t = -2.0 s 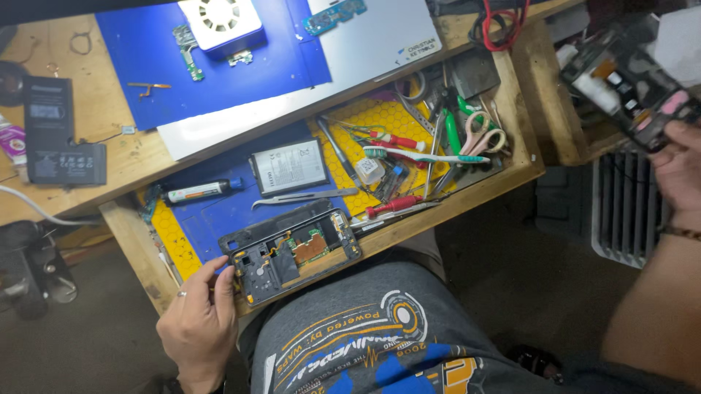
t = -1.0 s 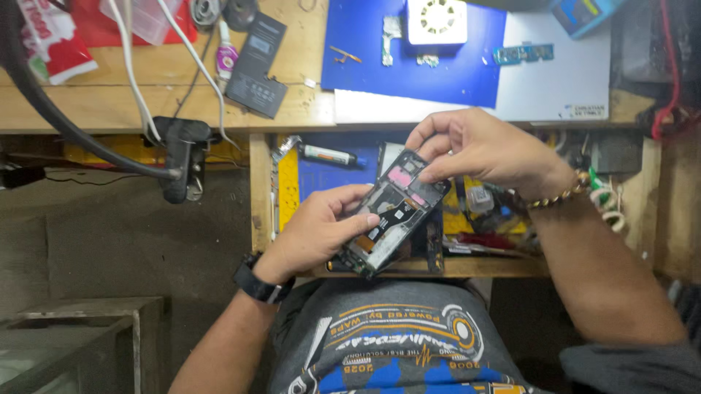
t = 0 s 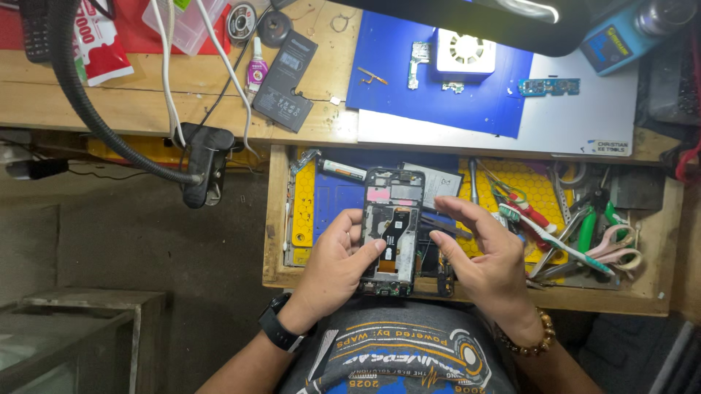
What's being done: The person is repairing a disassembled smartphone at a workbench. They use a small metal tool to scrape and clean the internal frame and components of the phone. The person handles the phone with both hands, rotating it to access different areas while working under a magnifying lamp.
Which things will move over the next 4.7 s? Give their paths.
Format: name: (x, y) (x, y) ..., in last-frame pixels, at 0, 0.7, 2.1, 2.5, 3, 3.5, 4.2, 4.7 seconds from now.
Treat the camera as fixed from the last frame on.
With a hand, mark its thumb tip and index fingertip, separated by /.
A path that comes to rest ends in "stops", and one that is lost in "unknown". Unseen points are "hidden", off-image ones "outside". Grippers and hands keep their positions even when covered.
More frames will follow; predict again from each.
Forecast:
black smartphone frame with pink pads and flex cable: (391, 232) (388, 216) (392, 212) (392, 211) (393, 209) (392, 205) (385, 207) (384, 206)
left hand: (381, 239)/(383, 220) (381, 230)/(376, 208) (374, 226)/(376, 198) (375, 227)/(375, 197) (378, 230)/(376, 198) (402, 259)/(386, 212) (408, 265)/(390, 217) (407, 264)/(388, 220)
right hand: (435, 238)/(445, 202) (433, 273)/(437, 216) (430, 265)/(432, 214) (417, 270)/(417, 233) (415, 266)/(420, 227) (420, 263)/(421, 221) (422, 266)/(418, 216) (418, 267)/(418, 216)

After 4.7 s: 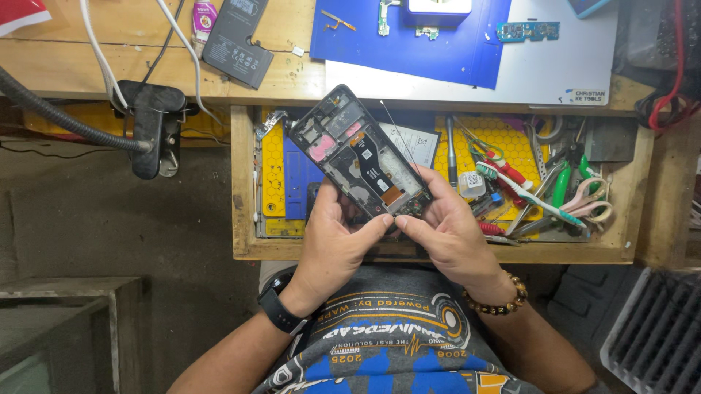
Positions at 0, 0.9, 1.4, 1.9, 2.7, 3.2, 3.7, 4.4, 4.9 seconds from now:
black smartphone frame with pink pads and flex cable: (361, 158) (358, 162) (358, 160) (357, 159) (340, 152) (339, 154) (333, 154) (333, 137) (339, 148)
left hand: (387, 217)/(366, 173) (386, 217)/(367, 188) (383, 216)/(370, 184) (384, 214)/(369, 177) (376, 207)/(360, 171) (374, 208)/(357, 169) (372, 207)/(355, 169) (290, 172)/(305, 148) (268, 171)/(303, 157)
right hand: (398, 220)/(398, 168) (394, 222)/(395, 168) (397, 220)/(398, 167) (398, 221)/(396, 168) (497, 257)/(521, 220) (517, 269)/(536, 257) (426, 210)/(419, 183) (409, 171)/(403, 150) (411, 169)/(417, 153)

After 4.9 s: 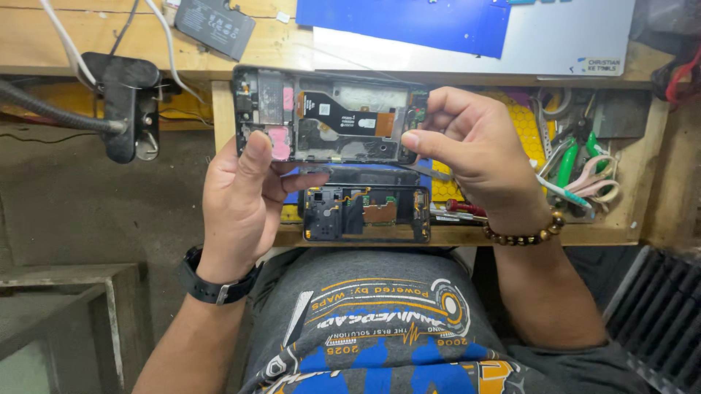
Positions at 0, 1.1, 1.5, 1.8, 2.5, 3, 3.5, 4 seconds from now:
black smartphone frame with pink pads and flex cable: (331, 116) (359, 150) (353, 151) (353, 150) (355, 148) (350, 139) (316, 128) (311, 130)
left hand: (253, 139)/(292, 125) (288, 156)/(304, 133) (304, 159)/(300, 129) (307, 153)/(302, 123) (308, 150)/(301, 118) (308, 151)/(301, 118) (360, 183)/(361, 164) (359, 179)/(358, 165)
right hand: (409, 139)/(415, 123) (420, 164)/(422, 152) (418, 170)/(418, 159) (420, 170)/(416, 159) (419, 174)/(413, 151) (413, 171)/(404, 148) (376, 181)/(371, 148) (369, 177)/(367, 150)

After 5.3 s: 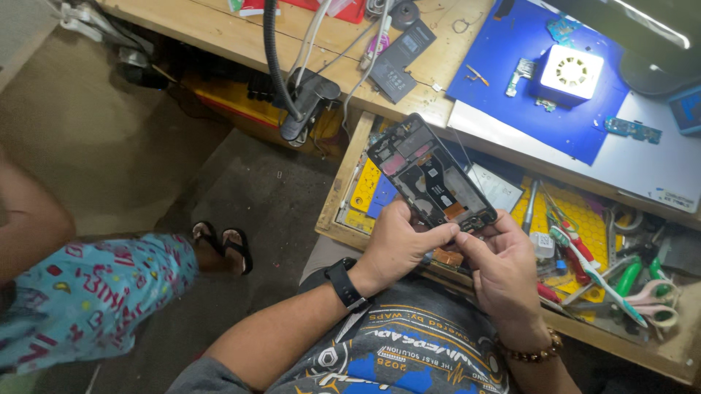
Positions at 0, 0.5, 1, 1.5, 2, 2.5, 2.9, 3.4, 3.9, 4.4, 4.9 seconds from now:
black smartphone frame with pink pads and flex cable: (432, 178) (433, 179) (440, 178) (459, 181) (456, 171) (466, 172) (466, 172) (462, 172) (460, 175) (460, 178) (462, 170)
left hand: (454, 228)/(451, 220) (454, 227)/(449, 220) (458, 230)/(453, 218) (472, 232)/(462, 218) (470, 224)/(462, 221) (472, 230)/(471, 210) (471, 228)/(472, 204) (469, 225)/(471, 196) (468, 229)/(469, 203) (467, 230)/(470, 202) (470, 222)/(473, 191)
right hand: (461, 234)/(465, 217) (462, 235)/(463, 213) (466, 237)/(471, 217) (478, 237)/(485, 217) (475, 232)/(484, 212) (529, 218)/(508, 200) (510, 213)/(506, 194) (507, 218)/(504, 198) (504, 221)/(501, 199) (501, 225)/(499, 197) (508, 212)/(500, 187)

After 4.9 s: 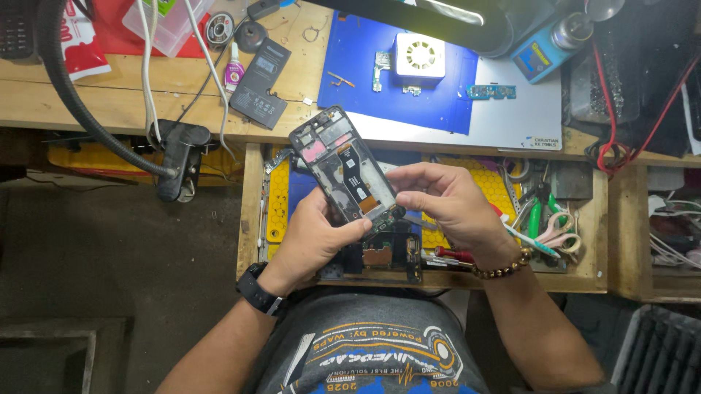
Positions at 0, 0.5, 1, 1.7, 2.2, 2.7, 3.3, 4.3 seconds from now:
left hand: (368, 221)/(365, 188) (363, 215)/(358, 186) (361, 220)/(356, 191) (356, 220)/(354, 185) (350, 216)/(354, 190) (352, 216)/(355, 187) (367, 215)/(356, 185) (372, 216)/(361, 185)
right hand: (401, 198)/(388, 175) (404, 189)/(392, 174) (399, 216)/(384, 198) (393, 230)/(384, 206) (386, 229)/(381, 207) (384, 227)/(381, 207) (379, 236)/(380, 212) (389, 214)/(389, 193)

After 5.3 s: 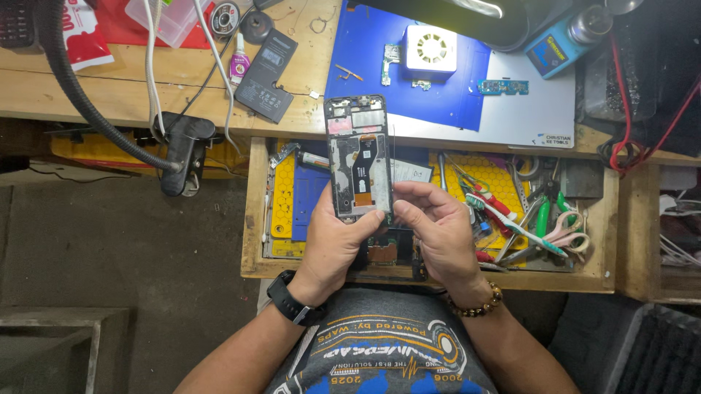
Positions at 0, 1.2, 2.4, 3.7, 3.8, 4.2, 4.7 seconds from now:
black smartphone frame with pink pads and flex cable: (359, 164) (361, 165) (358, 176) (364, 179) (364, 181) (375, 186) (376, 188)
left hand: (379, 210)/(370, 178) (383, 213)/(372, 183) (382, 223)/(372, 191) (386, 227)/(376, 195) (386, 229)/(376, 196) (391, 237)/(383, 204) (390, 238)/(385, 206)
right hand: (402, 207)/(397, 187) (393, 209)/(393, 188) (387, 195)/(382, 189) (395, 177)/(387, 176) (397, 178)/(388, 176) (410, 164)/(400, 166) (410, 172)/(402, 172)

